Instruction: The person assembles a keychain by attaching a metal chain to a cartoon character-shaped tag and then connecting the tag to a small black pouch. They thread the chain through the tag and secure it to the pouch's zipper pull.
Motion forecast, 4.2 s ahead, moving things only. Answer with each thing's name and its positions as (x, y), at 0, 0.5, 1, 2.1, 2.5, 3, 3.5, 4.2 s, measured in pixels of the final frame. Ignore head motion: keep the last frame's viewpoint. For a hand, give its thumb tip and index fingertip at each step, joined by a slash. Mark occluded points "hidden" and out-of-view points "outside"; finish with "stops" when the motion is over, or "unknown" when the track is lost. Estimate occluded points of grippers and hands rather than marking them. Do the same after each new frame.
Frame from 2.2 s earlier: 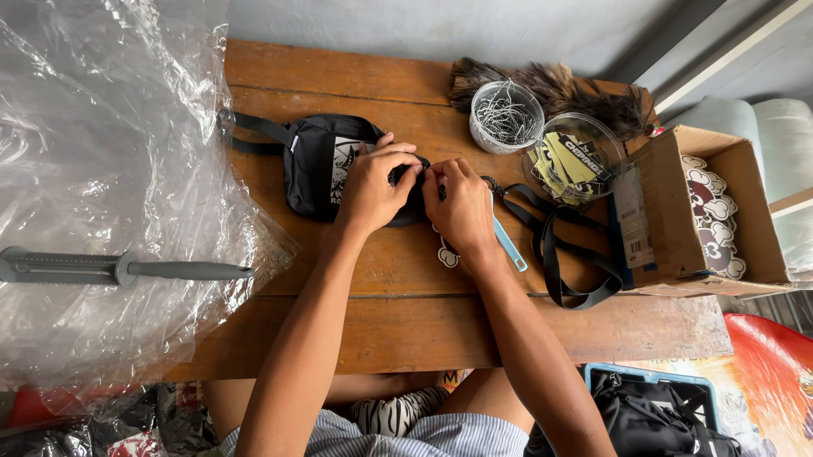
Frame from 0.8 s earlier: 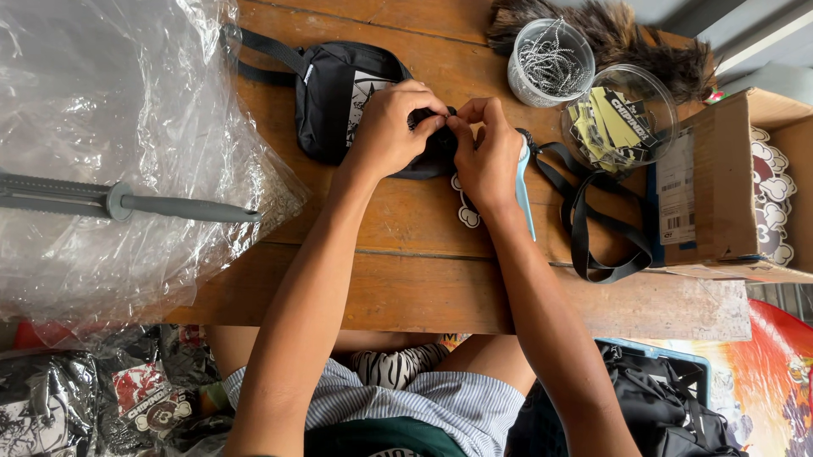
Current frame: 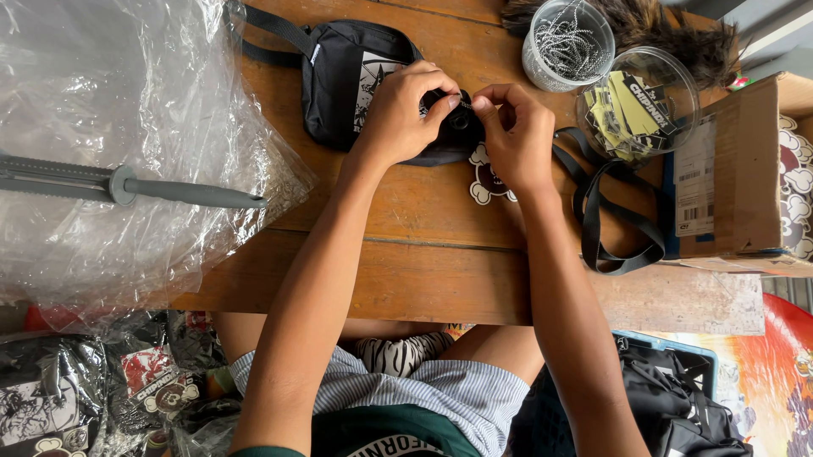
right hand: (477, 99)/(478, 104) (476, 110)/(468, 103) (471, 130)/(473, 107) (482, 101)/(472, 97) (471, 104)/(466, 88) (473, 107)/(484, 88) (469, 113)/(470, 109) (474, 120)/(472, 120)

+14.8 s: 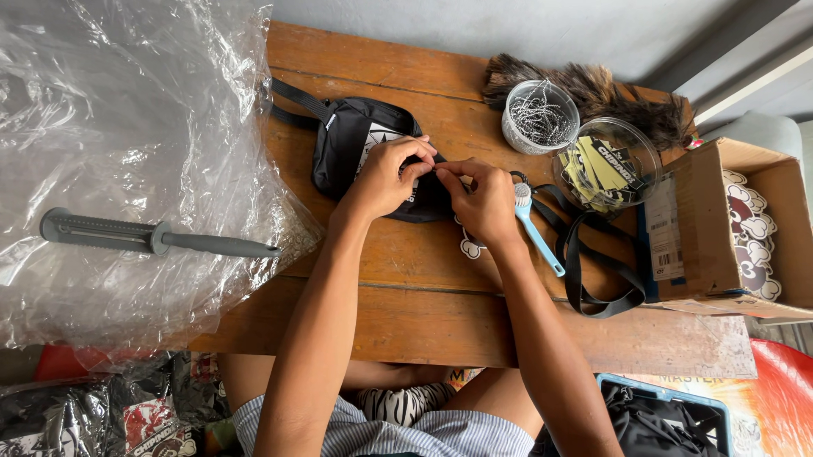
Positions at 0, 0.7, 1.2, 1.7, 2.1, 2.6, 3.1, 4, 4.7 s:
left hand: (433, 164)/(432, 167) (433, 167)/(435, 167) (433, 171)/(437, 170) (424, 163)/(425, 167) (424, 172)/(433, 168) (420, 167)/(434, 167) (424, 171)/(433, 167) (422, 173)/(420, 178) (423, 163)/(426, 162)
right hand: (442, 168)/(438, 164) (447, 169)/(447, 148) (446, 172)/(446, 150) (443, 172)/(440, 167) (443, 171)/(440, 166) (447, 171)/(441, 166) (443, 168)/(448, 161) (437, 172)/(440, 171) (442, 169)/(441, 166)

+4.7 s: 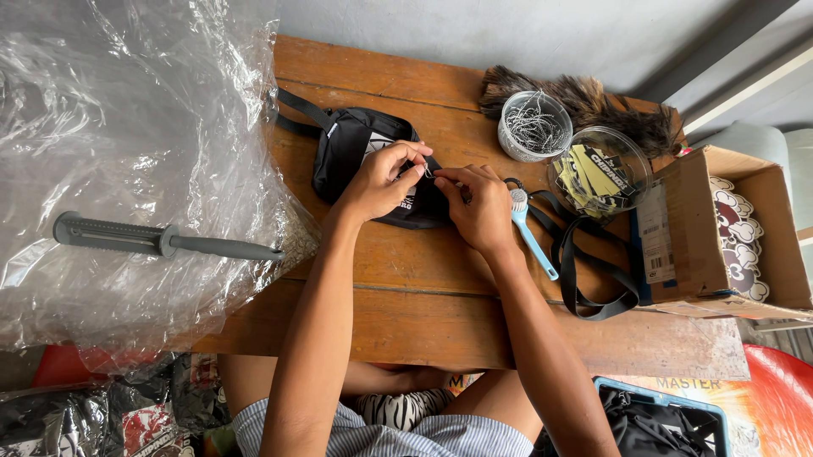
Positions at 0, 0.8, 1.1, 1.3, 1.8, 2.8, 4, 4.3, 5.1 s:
small black pouch with white print: (373, 166) (375, 165) (368, 165) (363, 167) (360, 172) (356, 170) (344, 162) stops
cartoon character-shaped tag: hidden hidden (459, 215) (460, 219) (465, 222) (483, 215) (405, 156) (424, 154) (421, 149)
small metal chain: (429, 175) (430, 177) (438, 172) (443, 169) (457, 161) (462, 166) (436, 178) (450, 178) (448, 168)
left hand: (421, 169)/(424, 169) (430, 173)/(426, 178) (430, 166)/(426, 175) (423, 167)/(432, 170) (451, 194)/(456, 183) (463, 194)/(459, 195) (433, 157)/(422, 166) (439, 171)/(426, 185) (437, 178)/(433, 177)
right hand: (440, 175)/(439, 173) (438, 177)/(438, 175) (439, 175)/(439, 165) (436, 180)/(437, 166) (448, 175)/(441, 179) (461, 186)/(452, 185) (441, 188)/(442, 187) (442, 192)/(445, 190) (450, 175)/(446, 179)

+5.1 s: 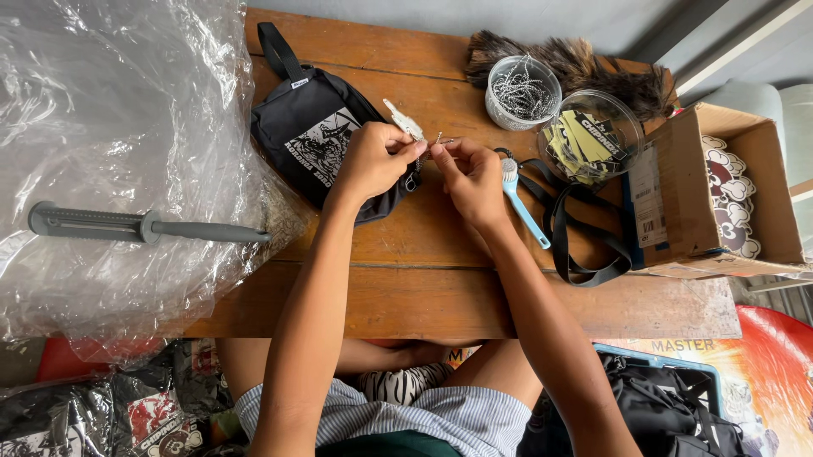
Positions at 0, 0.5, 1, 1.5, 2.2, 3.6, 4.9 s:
small black pouch with white print: (327, 142) (328, 143) (332, 141) (333, 143) (335, 144) (350, 146) (358, 147)
cartoon character-shaped tag: (404, 122) (407, 117) (408, 129) (407, 134) (410, 135) (435, 135) (451, 156)
left hand: (422, 152)/(418, 151) (427, 138)/(427, 138) (423, 145)/(427, 148) (424, 153)/(428, 146) (436, 163)/(430, 153) (436, 161)/(439, 158) (444, 160)/(446, 153)
right hand: (435, 148)/(432, 152) (437, 142)/(433, 150) (435, 154)/(438, 145) (435, 156)/(436, 155) (439, 156)/(440, 150) (445, 149)/(447, 140) (449, 148)/(461, 131)

